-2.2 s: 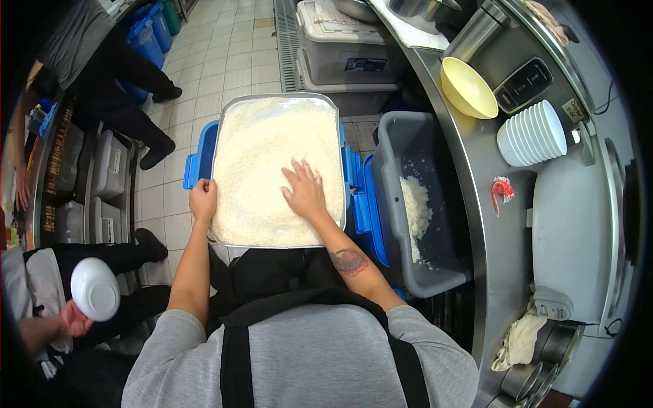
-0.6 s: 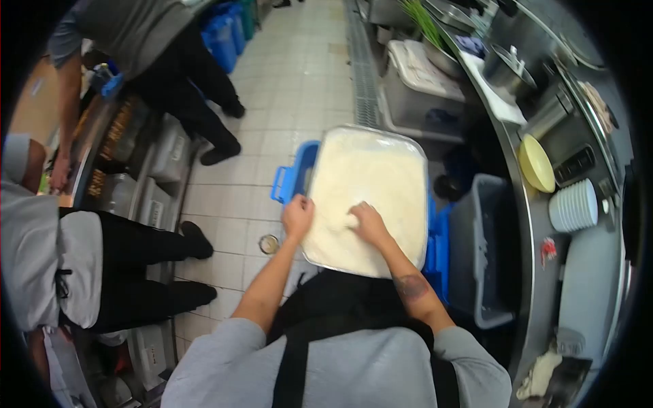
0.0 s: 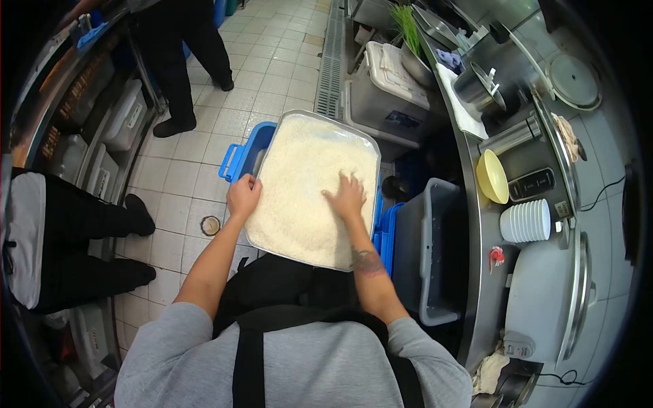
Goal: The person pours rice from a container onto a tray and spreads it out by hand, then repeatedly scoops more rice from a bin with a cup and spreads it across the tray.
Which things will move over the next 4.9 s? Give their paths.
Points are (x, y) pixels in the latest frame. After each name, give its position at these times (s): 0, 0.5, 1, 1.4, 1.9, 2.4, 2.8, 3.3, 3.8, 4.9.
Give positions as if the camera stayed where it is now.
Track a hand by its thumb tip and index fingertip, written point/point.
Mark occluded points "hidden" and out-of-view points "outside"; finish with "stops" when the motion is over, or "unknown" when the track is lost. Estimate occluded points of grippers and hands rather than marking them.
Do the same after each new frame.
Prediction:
right hand: (329, 192)/(342, 177) (324, 173)/(324, 160) (305, 201)/(304, 185) (307, 166)/(308, 154) (285, 158)/(288, 142) (330, 181)/(331, 171) (328, 151)/(331, 163) (312, 168)/(313, 175) (305, 190)/(306, 171) (317, 207)/(316, 186)

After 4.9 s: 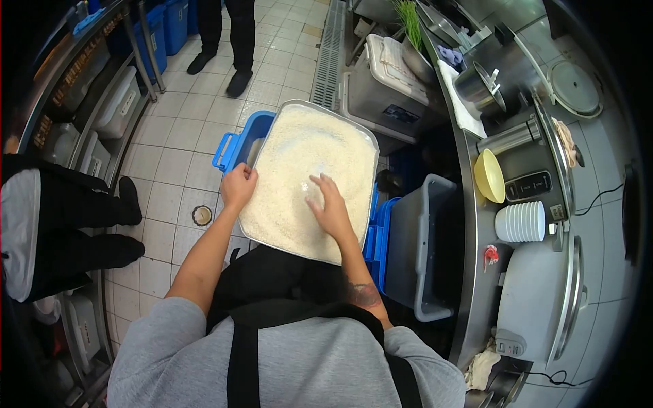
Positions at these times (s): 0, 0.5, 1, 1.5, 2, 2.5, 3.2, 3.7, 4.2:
right hand: (314, 199)/(314, 178) (296, 226)/(300, 198) (296, 225)/(300, 197) (298, 176)/(312, 158) (311, 206)/(309, 194) (338, 201)/(345, 186) (305, 214)/(311, 199) (336, 179)/(339, 166) (322, 181)/(340, 165)

